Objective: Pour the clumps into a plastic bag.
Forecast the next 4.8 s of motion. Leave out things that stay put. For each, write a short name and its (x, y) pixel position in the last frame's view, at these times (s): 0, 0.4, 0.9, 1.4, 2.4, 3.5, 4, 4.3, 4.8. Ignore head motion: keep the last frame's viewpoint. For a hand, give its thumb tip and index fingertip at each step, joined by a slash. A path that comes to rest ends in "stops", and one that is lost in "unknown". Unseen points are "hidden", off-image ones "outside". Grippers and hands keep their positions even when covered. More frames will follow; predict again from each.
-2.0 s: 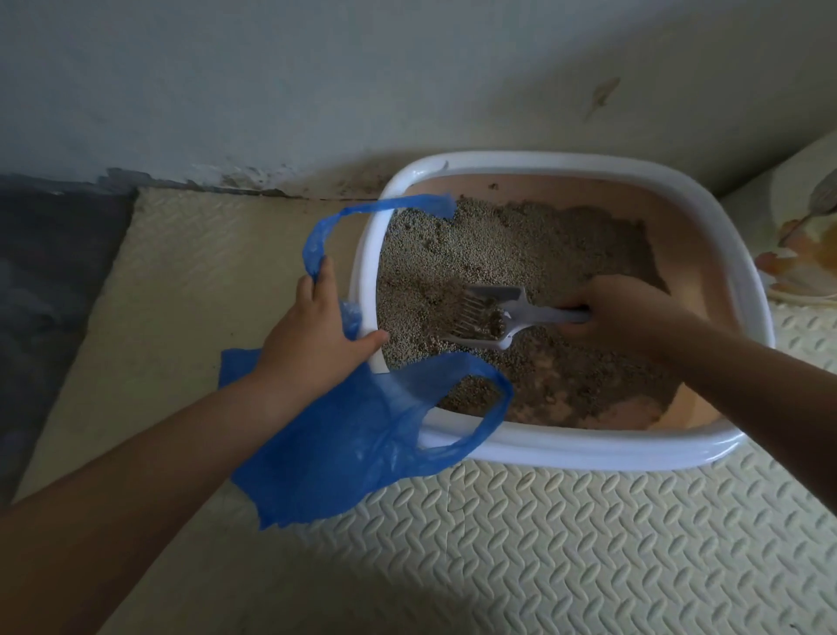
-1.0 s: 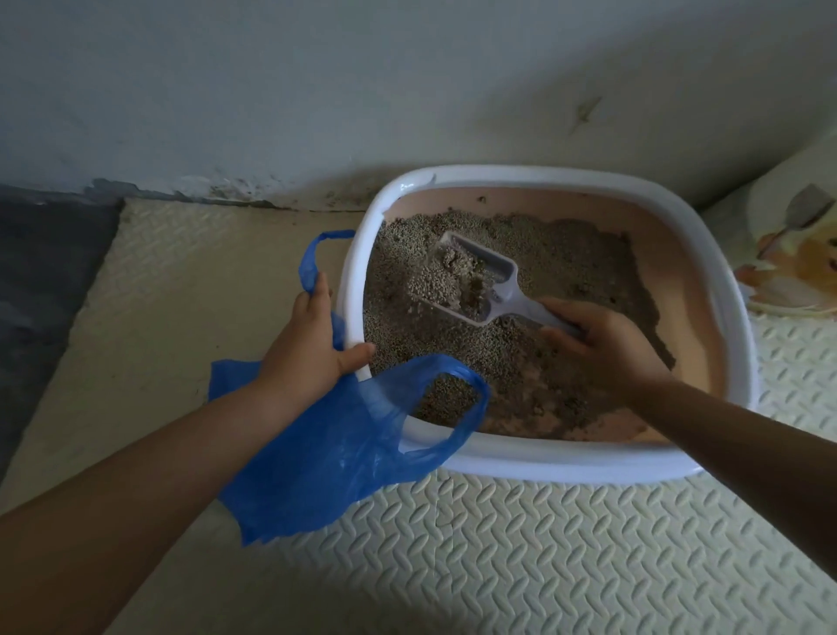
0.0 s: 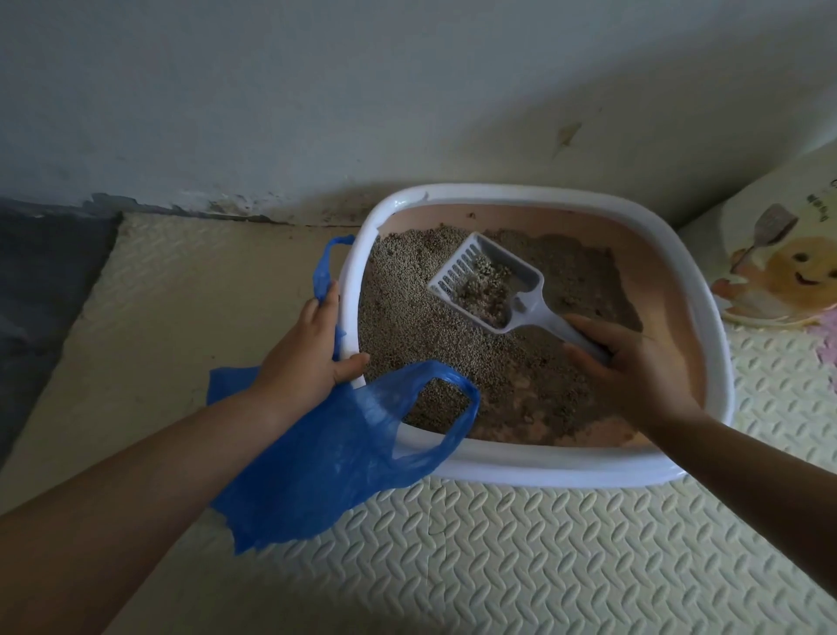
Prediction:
gray slotted litter scoop: (523, 304) (519, 310) (474, 275) (456, 275) (522, 289) (516, 286) (512, 290) (493, 299) (368, 381)
blue plastic bag: (320, 452) (319, 451) (321, 453) (323, 454) (319, 451) (321, 459) (316, 468) (300, 473) (211, 494)
bunch of litter clumps: (485, 291) (486, 300) (448, 269) (430, 264) (480, 275) (474, 270) (469, 275) (443, 290) (309, 386)
left hand: (368, 352)/(336, 274) (369, 352)/(338, 276) (370, 351)/(338, 275) (370, 354)/(340, 278) (368, 352)/(340, 279) (360, 366)/(369, 332) (334, 405)/(344, 402) (300, 396)/(313, 399) (147, 468)/(172, 472)
right hand: (565, 351)/(556, 318) (555, 346)/(544, 326) (503, 287)/(507, 307) (473, 301)/(476, 300) (562, 331)/(553, 302) (557, 327)/(548, 295) (558, 334)/(546, 299) (545, 344)/(531, 308) (440, 404)/(408, 369)

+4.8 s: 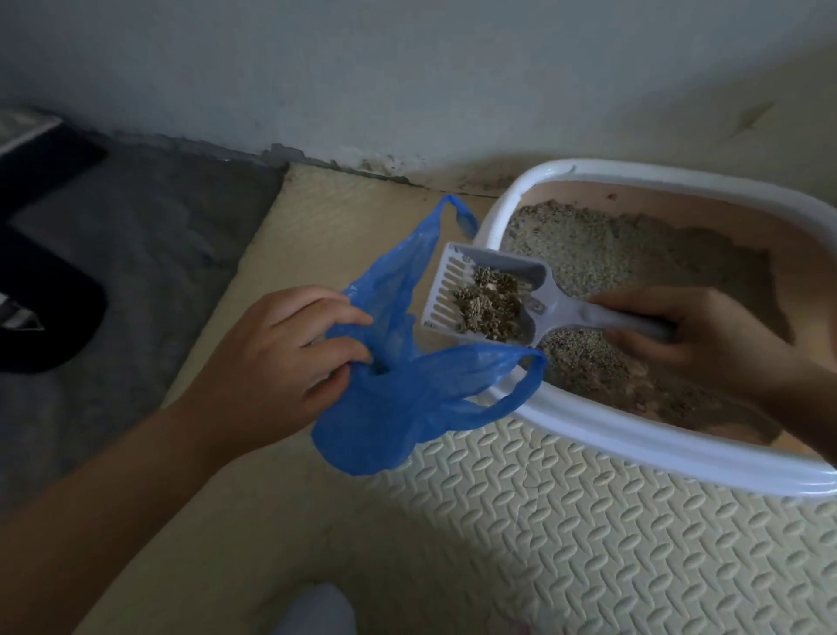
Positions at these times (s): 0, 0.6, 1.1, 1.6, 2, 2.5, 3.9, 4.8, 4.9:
gray slotted litter scoop: (543, 308) (415, 337) (413, 345) (382, 341) (378, 337) (358, 345) (411, 326) (713, 350) (718, 357)
blue plastic bag: (386, 380) (345, 390) (358, 387) (336, 387) (334, 386) (336, 391) (361, 386) (443, 334) (443, 332)
bunch of litter clumps: (489, 304) (367, 352) (369, 367) (348, 366) (356, 375) (333, 402) (357, 400) hidden hidden
left hand: (347, 346)/(358, 356) (313, 383)/(306, 410) (362, 430)/(317, 419) (358, 454)/(307, 335) (356, 458)/(295, 335) (370, 463)/(303, 332) (388, 450)/(335, 319) (537, 393)/(532, 296) (535, 394)/(530, 300)
right hand: (615, 334)/(581, 304) (473, 354)/(438, 335) (468, 355)/(439, 330) (443, 338)/(423, 320) (407, 327)/(396, 309) (385, 323)/(375, 310) (468, 322)/(456, 297) (790, 366)/(786, 343) (788, 367)/(783, 348)

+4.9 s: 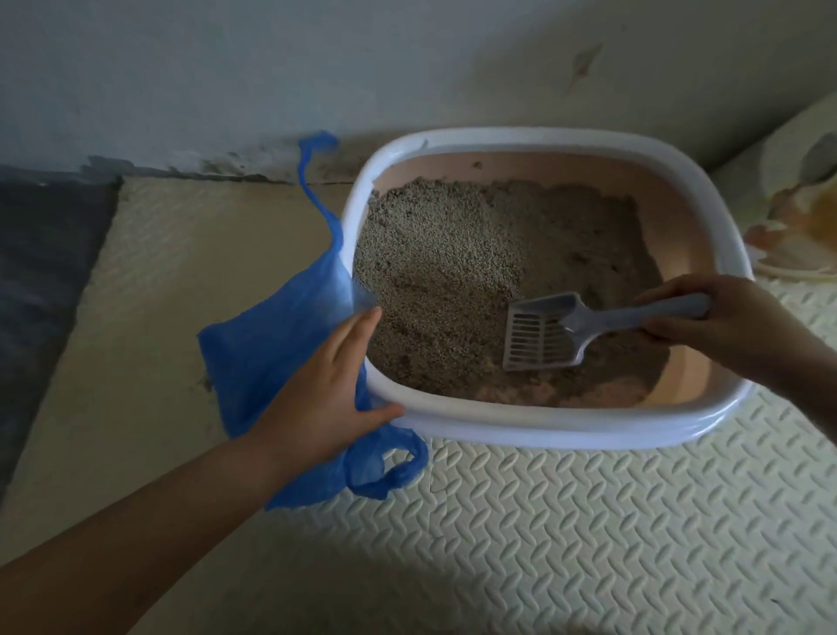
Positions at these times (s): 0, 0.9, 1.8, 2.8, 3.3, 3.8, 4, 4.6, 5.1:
gray slotted litter scoop: (583, 325) (440, 314) (501, 271) (439, 272) (455, 257) (491, 273) (494, 276) (499, 283) (592, 304)
blue plastic bag: (288, 364) (275, 369) (272, 370) (271, 366) (270, 363) (269, 368) (268, 367) (268, 368) (290, 350)
bunch of litter clumps: hidden hidden (458, 268) (433, 258) (423, 254) (446, 261) (447, 268) (463, 276) (565, 291)
left hand: (407, 407)/(384, 305) (401, 406)/(362, 299) (402, 405)/(363, 298) (402, 406)/(364, 300) (404, 406)/(364, 300) (403, 404)/(363, 297) (403, 405)/(363, 298) (405, 405)/(365, 297) (416, 416)/(416, 288)
right hand: (643, 324)/(636, 305) (487, 322)/(502, 322) (555, 309)/(550, 285) (480, 275)/(481, 288) (498, 283)/(499, 274) (542, 308)/(539, 297) (546, 317)/(541, 302) (545, 329)/(545, 318) (619, 361)/(612, 366)

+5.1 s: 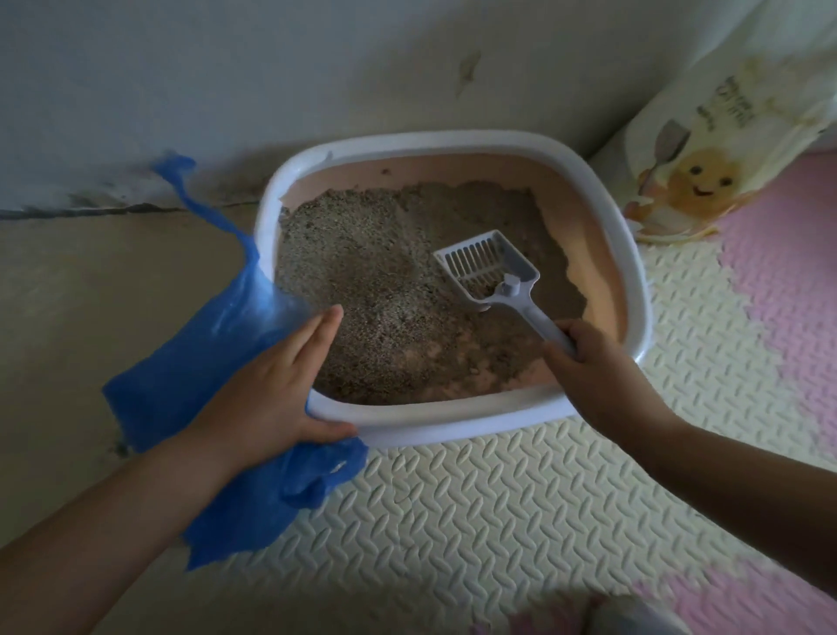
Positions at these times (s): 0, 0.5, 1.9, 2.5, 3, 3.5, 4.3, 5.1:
gray slotted litter scoop: (511, 291) (523, 335) (519, 294) (478, 228) (491, 241) (477, 254) (414, 243) (368, 230)
blue plastic bag: (216, 393) (215, 388) (216, 396) (222, 385) (236, 398) (225, 406) (207, 399) (207, 401)
bunch of litter clumps: (487, 283) hidden (492, 268) (460, 214) (450, 217) (433, 240) (388, 246) (334, 217)
left hand: (367, 432)/(345, 303) (359, 372)/(366, 348) (371, 371)/(373, 350) (365, 380)/(373, 357) (364, 380)/(371, 359) (360, 382)/(363, 359) (317, 343)/(318, 304) (310, 332)/(285, 273)
right hand: (543, 339)/(539, 344) (521, 390)/(514, 388) (535, 315)/(538, 307) (483, 269)/(486, 275) (527, 291)/(527, 295) (526, 291)/(516, 288) (461, 247)/(478, 267) (401, 261)/(399, 262)

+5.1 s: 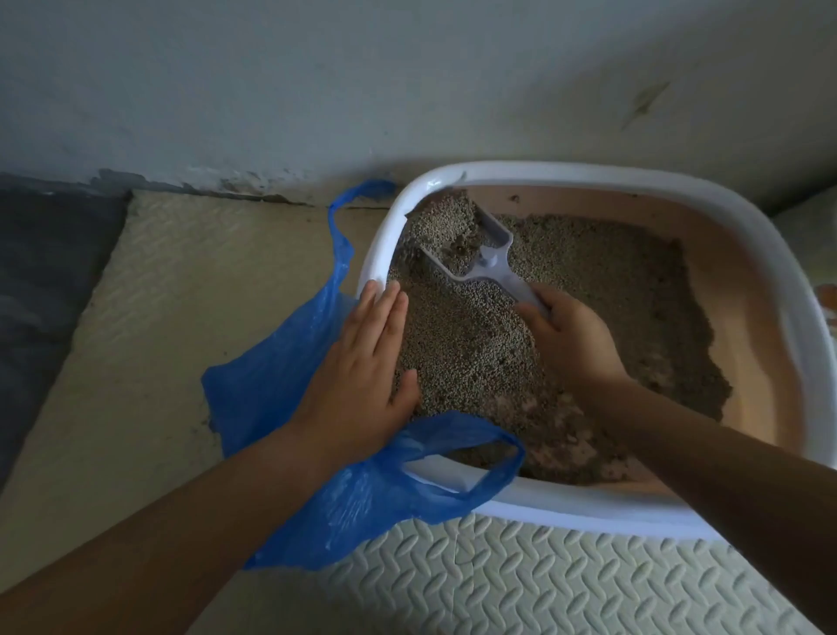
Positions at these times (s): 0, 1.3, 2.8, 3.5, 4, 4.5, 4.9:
gray slotted litter scoop: (490, 262) (597, 330) (472, 374) (563, 354) (576, 350) (583, 347) (585, 346)
blue plastic bag: (301, 412) (296, 452) (306, 444) (298, 454) stops
bunch of litter clumps: (458, 242) (540, 319) hidden (502, 334) (519, 328) (529, 331) (528, 327)
left hand: (413, 364)/(400, 295) (441, 426)/(394, 329) (455, 462)/(393, 330) stops
right hand: (520, 304)/(516, 303) (660, 368)/(647, 348) (518, 384)/(505, 371) (619, 395)/(604, 372) (624, 396)/(612, 373) (646, 386)/(627, 354) (648, 389)/(632, 356)

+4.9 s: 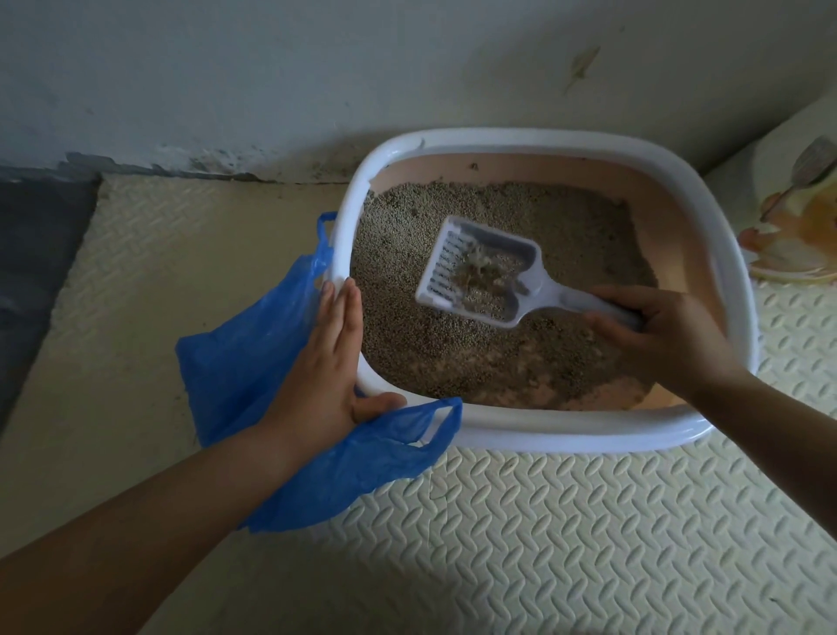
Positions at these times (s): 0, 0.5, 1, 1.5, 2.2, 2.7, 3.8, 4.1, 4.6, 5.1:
gray slotted litter scoop: (534, 287) (521, 297) (524, 288) (526, 283) (496, 287) (364, 337) (148, 402) (142, 390) (172, 403) (187, 387)
blue plastic bag: (275, 393) (273, 395) (270, 397) (287, 421) (296, 426) (236, 462) (157, 502) (165, 496) (173, 493) (178, 490)
bunch of litter clumps: (483, 274) (476, 287) (478, 278) (475, 272) (439, 276) (294, 342) (116, 444) (157, 473) (161, 470) (170, 464)
left hand: (417, 394)/(358, 284) (418, 394)/(359, 284) (412, 396)/(357, 284) (381, 385)/(356, 303) (289, 360)/(299, 361) (174, 420)/(196, 416) (83, 512)/(80, 500) (96, 505)/(108, 495) (108, 493)/(113, 484) (121, 484)/(126, 476)
right hand: (586, 318)/(575, 293) (574, 330)/(564, 304) (576, 321)/(565, 297) (579, 314)/(567, 287) (550, 312)/(554, 291) (420, 338)/(414, 309) (192, 386)/(172, 351) (170, 376)/(131, 355) (190, 385)/(177, 372) (226, 361)/(201, 350)

